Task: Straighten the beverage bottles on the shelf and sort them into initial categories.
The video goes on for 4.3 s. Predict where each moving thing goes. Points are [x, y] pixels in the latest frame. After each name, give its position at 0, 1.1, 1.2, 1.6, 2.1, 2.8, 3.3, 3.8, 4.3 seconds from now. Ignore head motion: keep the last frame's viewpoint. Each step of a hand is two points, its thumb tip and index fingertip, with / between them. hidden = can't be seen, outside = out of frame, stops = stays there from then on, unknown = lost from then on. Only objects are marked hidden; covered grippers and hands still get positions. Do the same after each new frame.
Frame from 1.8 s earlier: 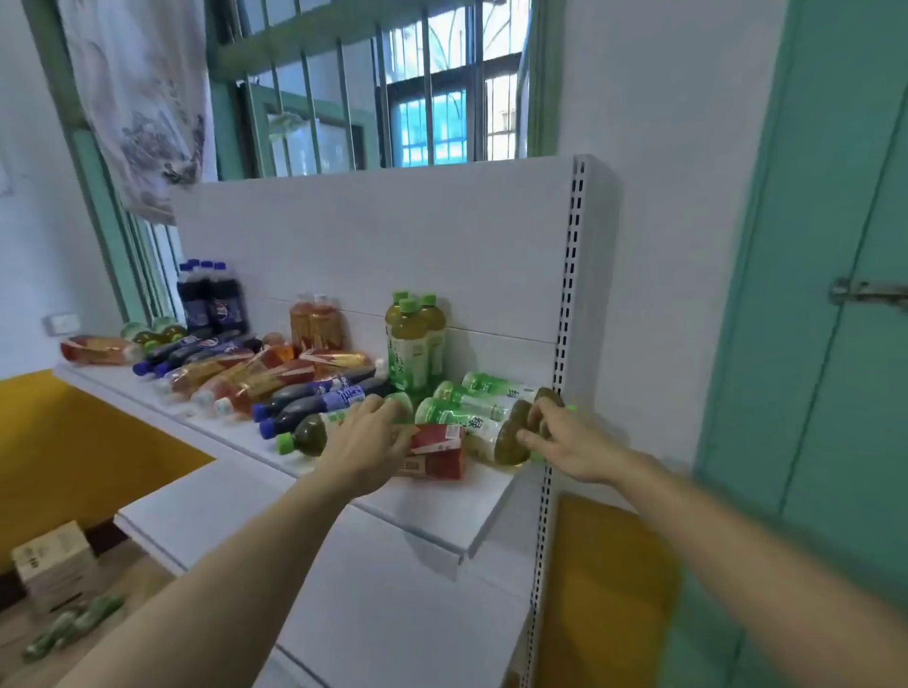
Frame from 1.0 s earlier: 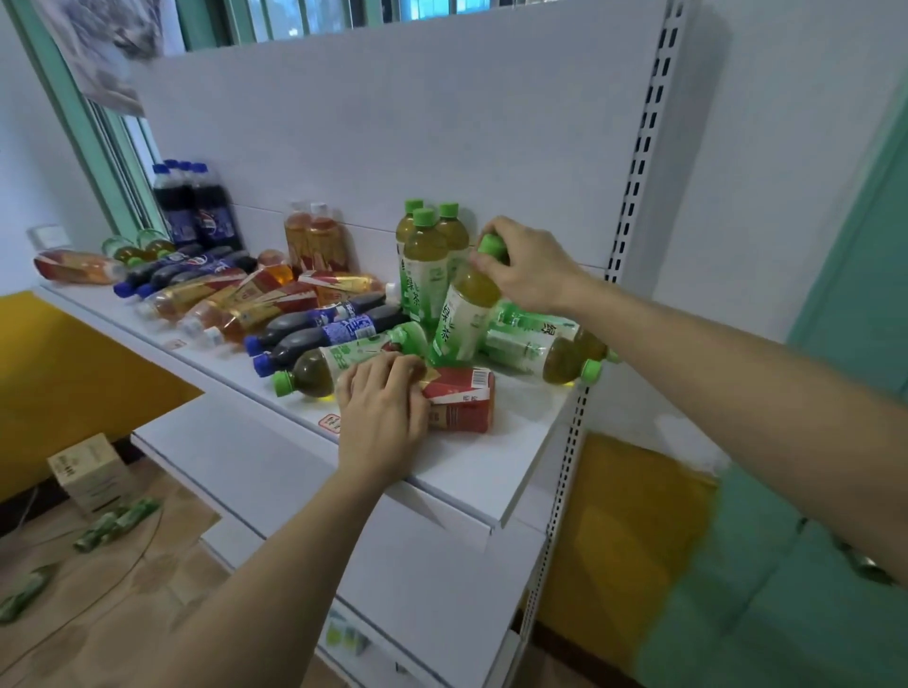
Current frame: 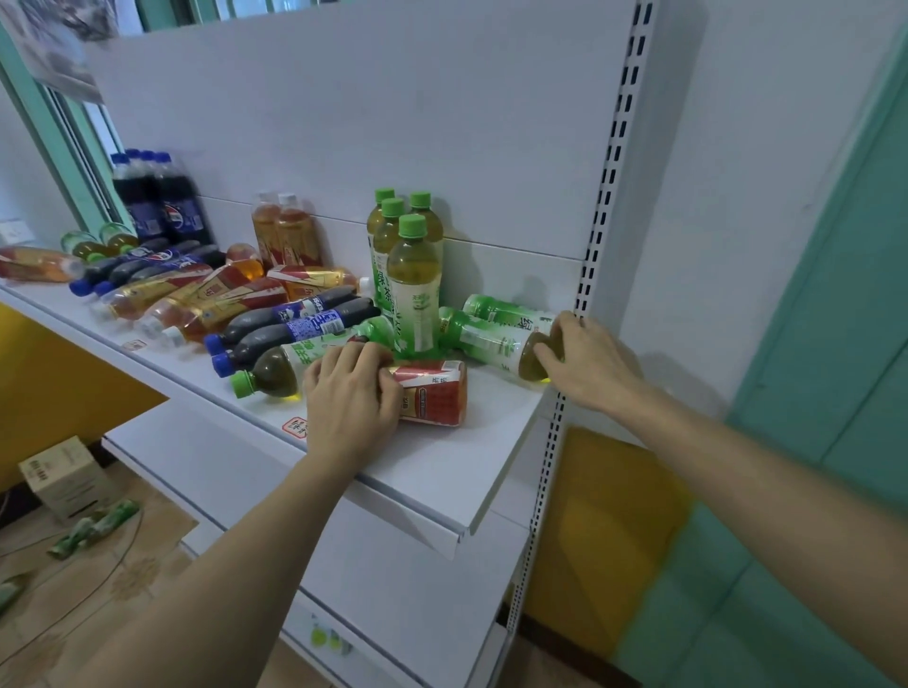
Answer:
green tea bottle: [499, 345] [450, 283] [450, 282] [449, 261] stops
green tea bottle: [511, 315] [511, 315] [511, 315] [511, 315] [534, 326] [488, 278] [481, 251] stops
amber energy drink bottle: [414, 392] [425, 393] [425, 393] [426, 392] [424, 393] [425, 393] [406, 391] [387, 377] [392, 335]
left hand: [385, 371]/[387, 368] [398, 380]/[397, 363] [397, 378]/[397, 363] [394, 378]/[394, 365] [397, 376]/[394, 364] [393, 377]/[393, 362] [366, 361]/[362, 343] [266, 353]/[277, 342] [263, 351]/[277, 347]
right hand: [540, 343]/[554, 333] [421, 226]/[450, 231] [421, 225]/[445, 233] [518, 296]/[525, 286] [579, 319]/[584, 329] [466, 221]/[490, 221] [470, 301]/[473, 293] [325, 398]/[339, 342] [342, 322]/[383, 281]

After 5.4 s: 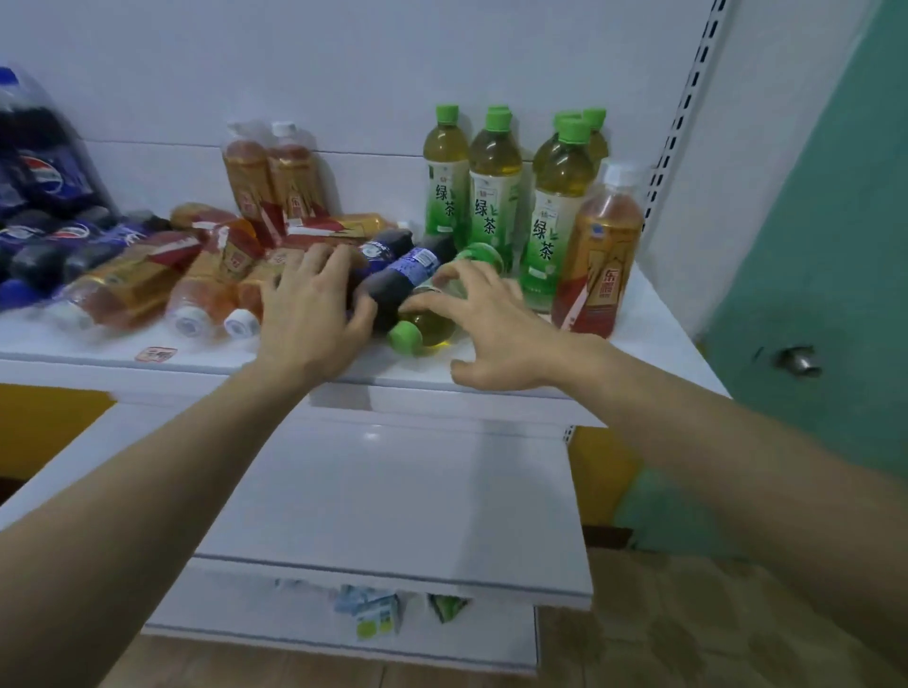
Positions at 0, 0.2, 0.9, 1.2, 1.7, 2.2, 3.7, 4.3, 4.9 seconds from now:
green tea bottle: [443, 302] [442, 299] [464, 226] stops
Pepsi bottle: [404, 275] [400, 278] [396, 277] [391, 279] [397, 264] [388, 211] [372, 168] stops
Pepsi bottle: [377, 251] [377, 251] [377, 251] [377, 251] [377, 251] [377, 251] [295, 237] [360, 188] [299, 164]
amber energy drink bottle: [260, 288] [260, 288] [260, 288] [260, 288] [286, 277] [293, 293] [291, 285] stops
amber energy drink bottle: [213, 277] [213, 277] [213, 277] [213, 277] [213, 277] hidden [236, 302] [227, 294] [217, 279]
left hand: [362, 290]/[355, 273] [344, 293]/[344, 284] [343, 296]/[344, 286] [337, 301]/[343, 288] [283, 262]/[283, 257] [293, 252]/[291, 252] [297, 236]/[294, 240] [298, 228]/[292, 232] [243, 225]/[244, 225]
right hand: [451, 365]/[406, 307] [438, 347]/[406, 317] [451, 144]/[482, 149] [432, 116]/[467, 94] [354, 334]/[332, 314] [350, 154]/[341, 136] [274, 254]/[299, 229] [376, 119]/[387, 116] [302, 169]/[307, 163]

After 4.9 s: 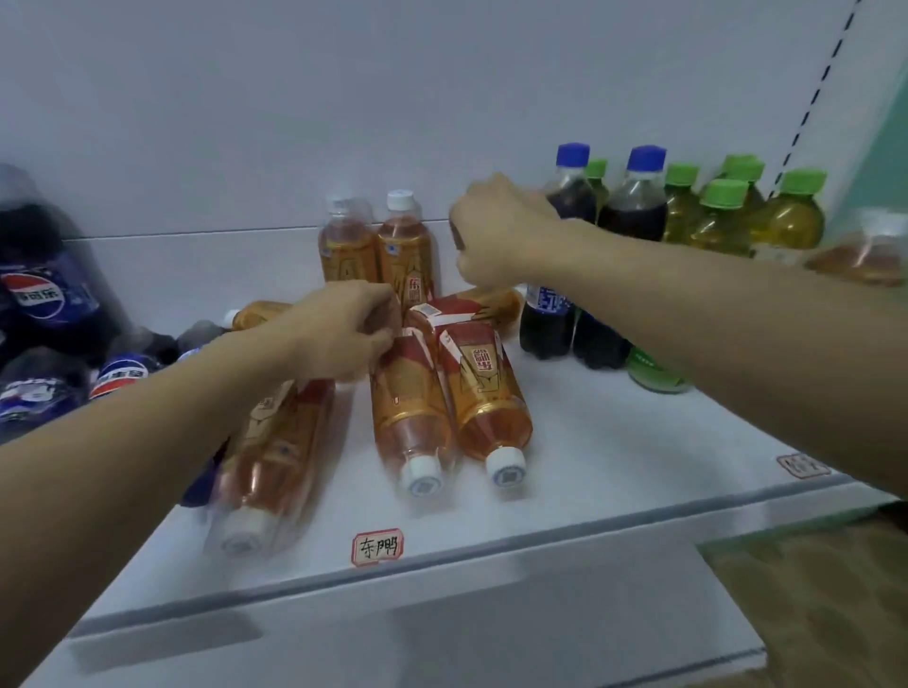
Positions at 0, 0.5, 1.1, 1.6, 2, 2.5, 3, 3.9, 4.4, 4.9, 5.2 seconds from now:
amber energy drink bottle: [475, 308] [455, 313] [470, 310] [452, 312] [462, 299] [457, 316] [452, 286] [442, 294] stops
amber energy drink bottle: [482, 390] [482, 390] [482, 390] [482, 390] [482, 390] [482, 390] [482, 390] [482, 390] [475, 396] [515, 331] [505, 323]
left hand: [396, 328]/[396, 327] [378, 331]/[393, 320] [379, 337]/[391, 321] [380, 344]/[389, 323] [384, 340]/[390, 319] [384, 341]/[390, 322] [384, 339]/[388, 323] [373, 336]/[385, 330] [399, 363]/[382, 349] [409, 362]/[394, 352] [426, 363]/[421, 344]
right hand: [464, 250]/[468, 241] [503, 338]/[469, 303] [515, 282]/[480, 259] [506, 337]/[473, 289] [498, 281]/[472, 252] [498, 331]/[480, 302] [490, 282]/[460, 243] [476, 363]/[467, 313] [474, 498]/[465, 435] [499, 246]/[502, 245] [487, 241]/[480, 207]

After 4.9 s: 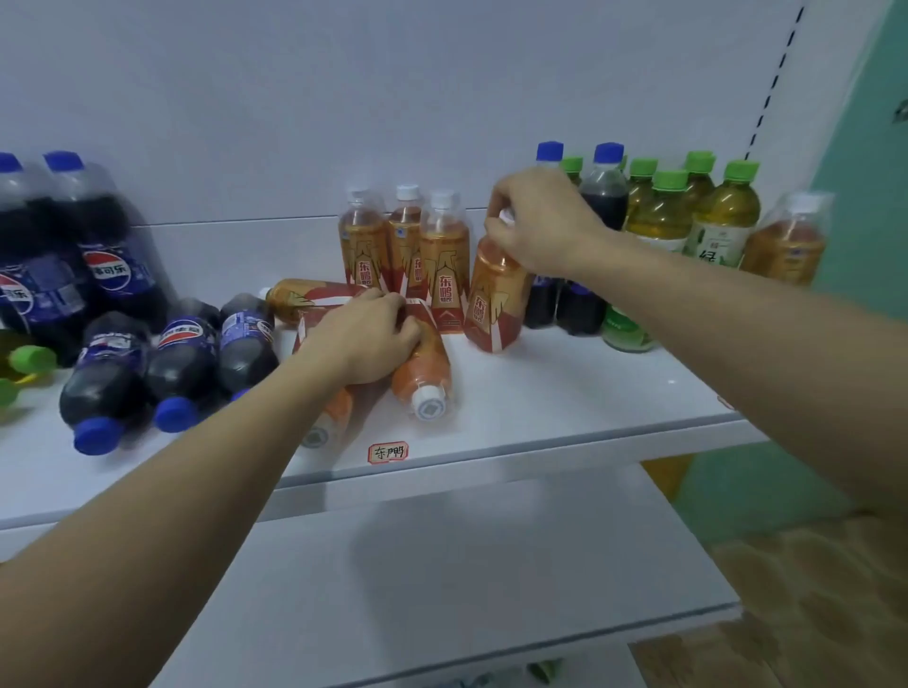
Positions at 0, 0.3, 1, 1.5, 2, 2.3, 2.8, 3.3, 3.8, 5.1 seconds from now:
amber energy drink bottle: [498, 287] [492, 283] [485, 257] stops
amber energy drink bottle: [423, 362] [423, 362] [427, 361] [413, 313] [436, 292] [414, 288] stops
amber energy drink bottle: [326, 404] [326, 404] [326, 404] [326, 404] [326, 404] [326, 404] [252, 344] [269, 297] [279, 299] [114, 273]
amber energy drink bottle: [315, 299] [315, 299] [315, 299] [315, 299] [315, 299] [315, 299] [315, 299] [315, 299] [315, 299] [311, 278]
Pepsi bottle: [183, 360] [183, 360] [183, 360] [183, 360] [183, 360] [183, 360] [183, 360] [215, 381] [213, 378] [223, 377]
Pepsi bottle: [106, 379] [106, 379] [106, 379] [106, 379] [106, 379] [106, 379] [106, 379] [107, 397] [108, 394] [145, 394]
left hand: [414, 316]/[402, 312] [428, 316]/[424, 306] [367, 297]/[398, 292] [280, 323]/[291, 322] [267, 330]/[267, 331] [244, 336]/[244, 320] [218, 306]/[220, 301] [199, 327]/[218, 340] [215, 315]/[217, 319] [246, 316]/[213, 330]
right hand: [485, 220]/[488, 220] [478, 219]/[472, 192] [474, 400]/[409, 348] [408, 351]/[376, 290] [432, 271]/[436, 196] [399, 292]/[356, 219] [254, 385]/[233, 325] [278, 244]/[307, 209] [313, 238]/[333, 214] [281, 229]/[285, 212]

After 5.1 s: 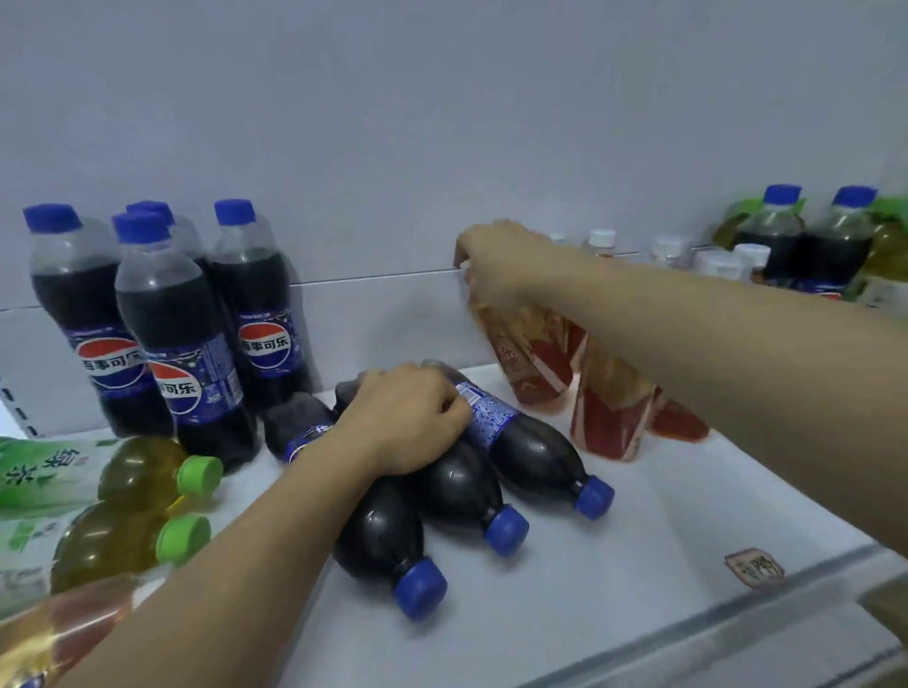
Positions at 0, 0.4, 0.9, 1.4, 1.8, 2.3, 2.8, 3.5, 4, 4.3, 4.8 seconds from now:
Pepsi bottle: [518, 440] [518, 440] [510, 442] [496, 426] [442, 327] [441, 313] [457, 336] stops
Pepsi bottle: [451, 475] [449, 476] [449, 475] [443, 457] [443, 457] [443, 457] [438, 434] [440, 386] [373, 321] [367, 316] [354, 309]
Pepsi bottle: [366, 511] [364, 509] [368, 505] [341, 514] [377, 502] [376, 482] [377, 467] [374, 457] [380, 456] [389, 451] [392, 444]
left hand: [464, 394]/[428, 415] [461, 396]/[427, 418] [456, 400]/[461, 396] [382, 408]/[388, 406] [344, 447]/[379, 454] [340, 446]/[372, 429] [316, 476]/[338, 431] [325, 484]/[300, 401] [324, 478]/[295, 405] [337, 482]/[312, 395] [335, 480]/[322, 406]
right hand: [474, 284]/[466, 263] [509, 267]/[514, 263] [533, 451]/[535, 412] [541, 457]/[539, 419] [404, 231]/[408, 217] [411, 229]/[413, 221] [462, 492]/[488, 441] [465, 354]/[478, 335] [343, 226]/[382, 234] [338, 231]/[370, 223] [386, 378]/[410, 352]

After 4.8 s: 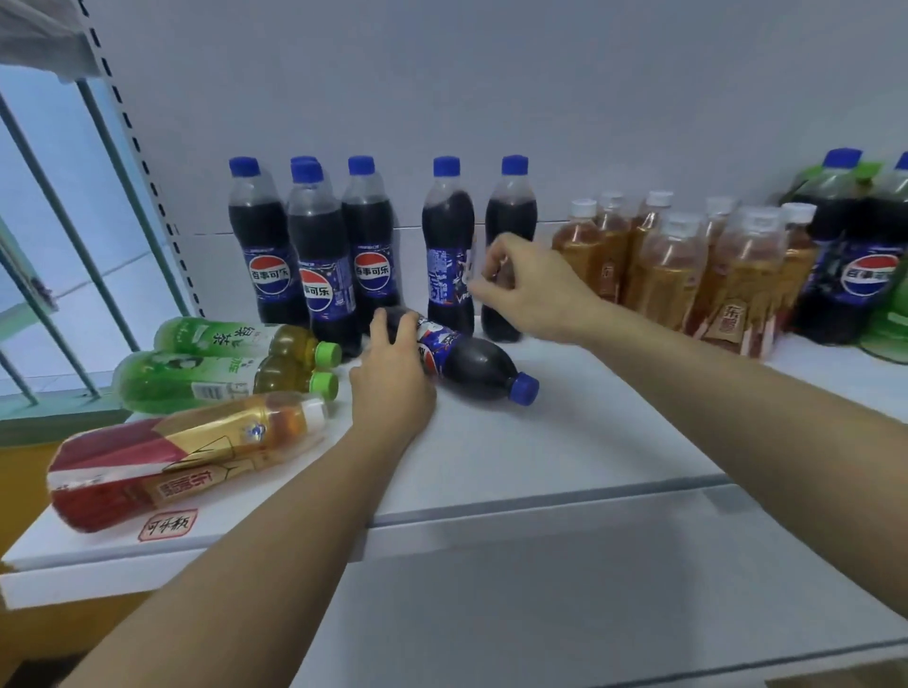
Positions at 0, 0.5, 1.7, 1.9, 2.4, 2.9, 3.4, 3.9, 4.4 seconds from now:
Pepsi bottle: [461, 357] [505, 341] [487, 269] stops
amber energy drink bottle: [182, 457] [182, 457] [182, 457] [182, 457] [182, 457] [190, 455] [144, 410] [115, 401] [201, 377]
left hand: [418, 374]/[412, 319] [414, 372]/[403, 346] [417, 369]/[412, 362] [417, 381]/[419, 383] [34, 384]/[72, 395] [128, 452]/[158, 476] [117, 443]/[136, 457] [118, 436]/[125, 449] [135, 424]/[147, 440]
right hand: [466, 288]/[484, 273] [549, 323]/[576, 320] [484, 166]/[509, 139] [500, 217]/[511, 197] [278, 367]/[300, 393] [287, 373]/[308, 398] [159, 260]/[231, 270] [98, 254]/[168, 261] [304, 381]/[314, 377]

